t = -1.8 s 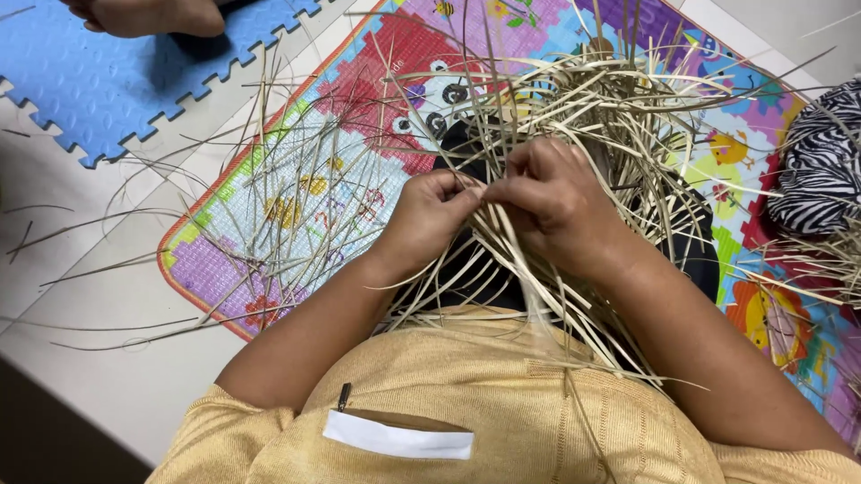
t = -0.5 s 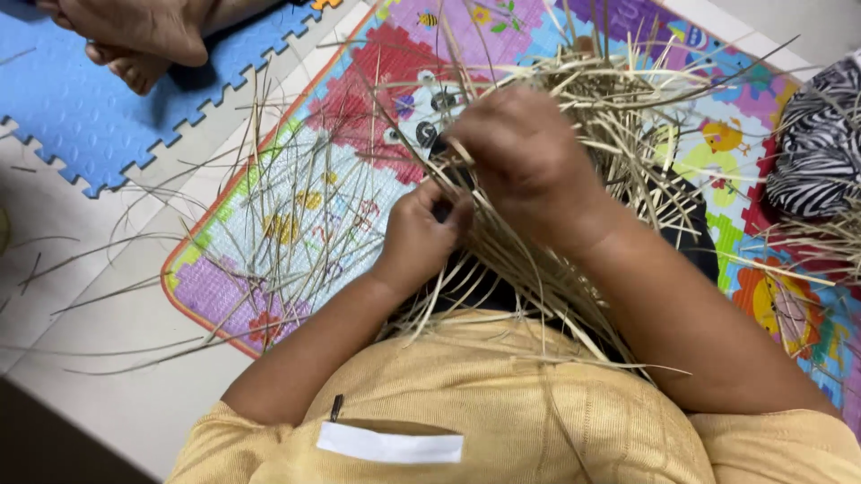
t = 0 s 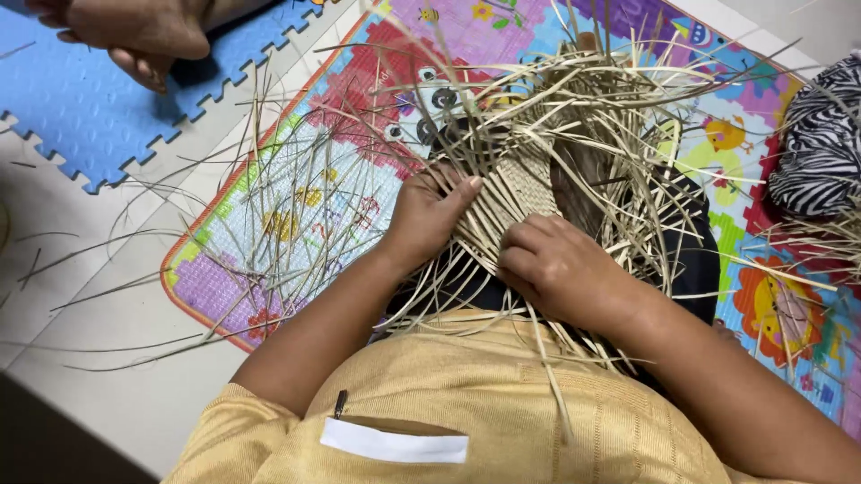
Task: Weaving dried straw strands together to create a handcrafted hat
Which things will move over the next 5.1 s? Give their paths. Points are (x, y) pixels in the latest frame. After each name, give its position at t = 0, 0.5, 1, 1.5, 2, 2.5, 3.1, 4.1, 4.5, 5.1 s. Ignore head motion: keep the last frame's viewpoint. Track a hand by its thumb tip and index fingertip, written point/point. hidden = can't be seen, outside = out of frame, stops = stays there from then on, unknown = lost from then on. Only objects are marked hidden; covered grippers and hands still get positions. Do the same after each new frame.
left hand: (478, 183)/(473, 192) (493, 175)/(484, 184) (509, 171)/(486, 183) (488, 168)/(486, 174) (485, 180)/(481, 176) (483, 170)/(480, 176) (480, 173)/(478, 182) (476, 170)/(475, 178) (481, 168)/(477, 178) (476, 161)/(473, 177)
right hand: (498, 275)/(507, 267) (527, 301)/(516, 290) (517, 229)/(507, 203) (550, 119)/(529, 105) (558, 109)/(538, 102) (548, 135)/(536, 126) (539, 188)/(514, 172) (523, 200)/(508, 184) (538, 191)/(519, 170) (534, 190)/(508, 168)

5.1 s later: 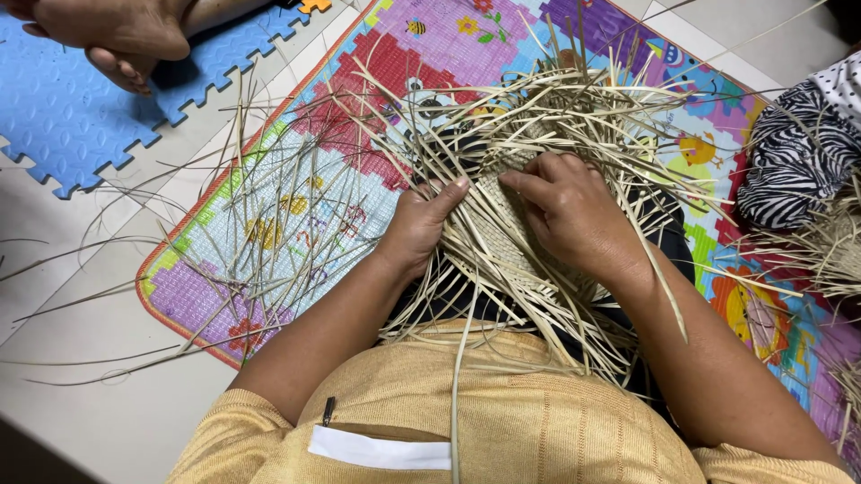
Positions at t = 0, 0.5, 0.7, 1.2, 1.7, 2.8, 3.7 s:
partly woven straw hat: (545, 199) (543, 197) (541, 196) (544, 196) (548, 198) (586, 214) (553, 215)
left hand: (469, 173)/(465, 188) (470, 172)/(466, 188) (471, 172)/(466, 188) (479, 178)/(473, 189) (474, 184)/(460, 210) (473, 198)/(451, 228) (306, 258)/(286, 249)
right hand: (526, 202)/(501, 180) (499, 213)/(504, 206) (499, 214)/(505, 207) (504, 214)/(506, 194) (507, 246)/(491, 229) (751, 410)/(748, 394) (682, 405)/(684, 417)

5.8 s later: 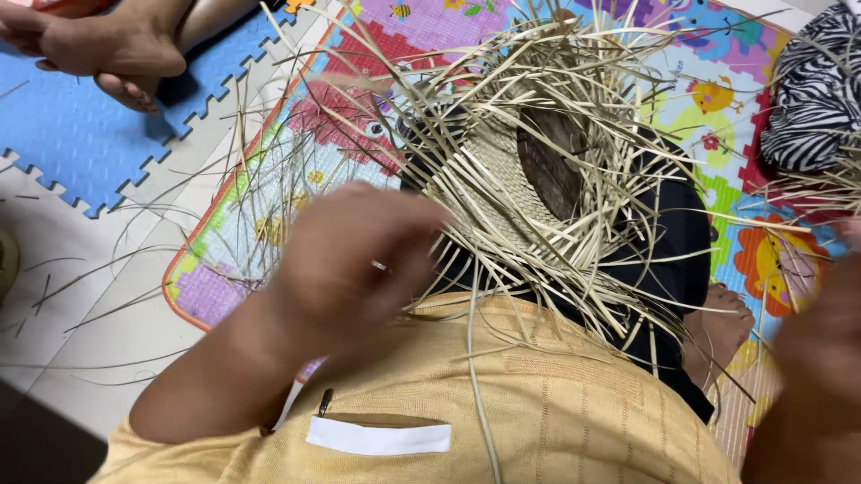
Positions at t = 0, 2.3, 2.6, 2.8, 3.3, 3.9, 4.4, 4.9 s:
single dried straw strand: hidden hidden hidden hidden (567, 132) (508, 141) (447, 193) (426, 213)
left hand: (429, 235)/(446, 222) (70, 200)/(94, 229) (347, 136)/(353, 135) (518, 190)/(524, 159) (461, 189)/(457, 194) (414, 206)/(410, 216) (403, 221)/(401, 230) (431, 225)/(422, 220)

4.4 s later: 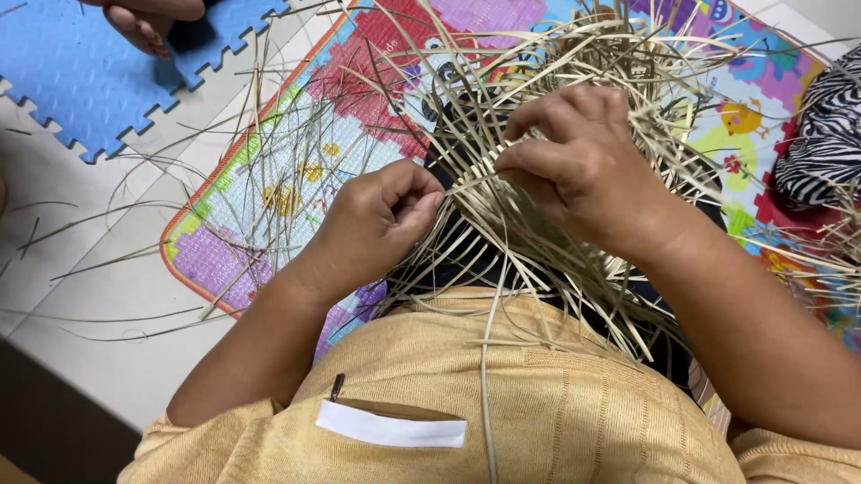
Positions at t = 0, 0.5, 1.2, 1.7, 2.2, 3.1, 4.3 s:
single dried straw strand: (484, 176) (453, 194) (442, 210) (442, 209) (441, 206) (467, 172) (476, 162)
left hand: (434, 200)/(432, 208) (454, 208)/(445, 201) (422, 205)/(421, 210) (425, 231)/(421, 238) (401, 259)/(394, 266) (459, 184)/(456, 193) (466, 165)/(468, 163)
right hand: (502, 172)/(497, 163) (476, 183)/(461, 183) (467, 191)/(457, 197) (460, 198)/(452, 203) (473, 174)/(463, 174) (487, 161)/(494, 156) (506, 139)/(504, 141)

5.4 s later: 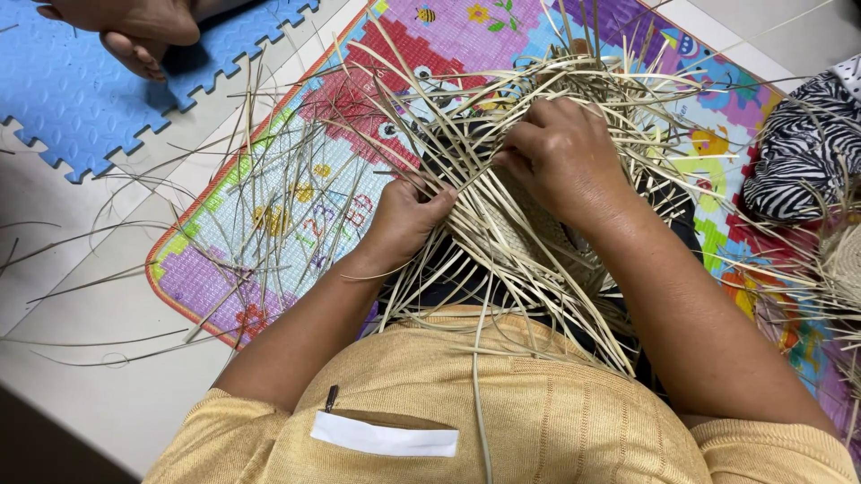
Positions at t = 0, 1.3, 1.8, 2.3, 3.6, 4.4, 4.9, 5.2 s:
left hand: (454, 187)/(457, 185) (489, 172)/(480, 172) (487, 174)/(481, 171) (486, 175)/(481, 172) (489, 170)/(484, 167) (485, 172)/(482, 168) (483, 180)/(488, 159) (481, 174)/(480, 164)
right hand: (508, 157)/(513, 150) (502, 196)/(496, 172) (509, 200)/(516, 190) (509, 200)/(514, 188) (483, 175)/(482, 164) (494, 197)/(493, 191) (479, 148)/(480, 149) (505, 160)/(511, 161)

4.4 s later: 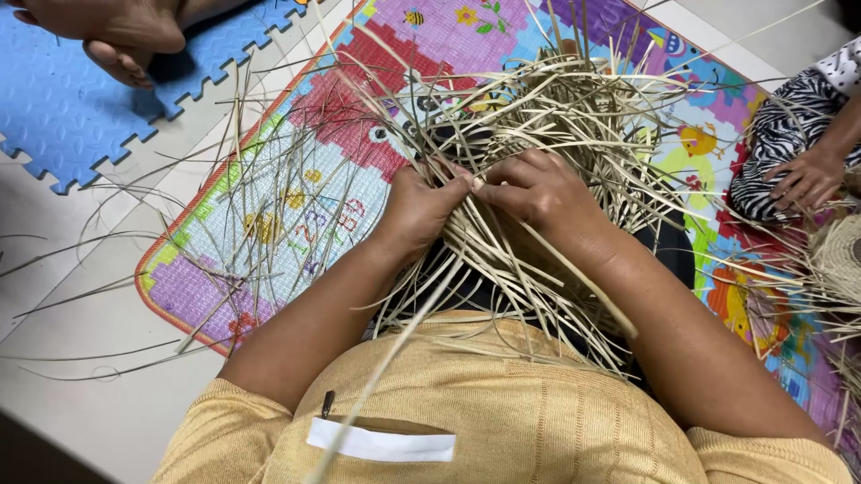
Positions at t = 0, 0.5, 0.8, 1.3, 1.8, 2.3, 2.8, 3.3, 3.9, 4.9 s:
left hand: (475, 177)/(472, 173) (474, 185)/(478, 163) (471, 179)/(470, 169) (472, 177)/(470, 187) (475, 175)/(474, 174) (480, 176)/(473, 177) (469, 189)/(462, 189) (457, 192)/(455, 193) (452, 193)/(454, 190) (454, 191)/(457, 186)
right hand: (484, 202)/(483, 196) (468, 154)/(469, 154) (494, 165)/(501, 166) (492, 206)/(499, 206) (645, 272)/(636, 262) (534, 252)/(512, 230) (488, 240)/(470, 221) (490, 205)/(491, 196) (491, 211)/(490, 191) (482, 201)/(471, 179)

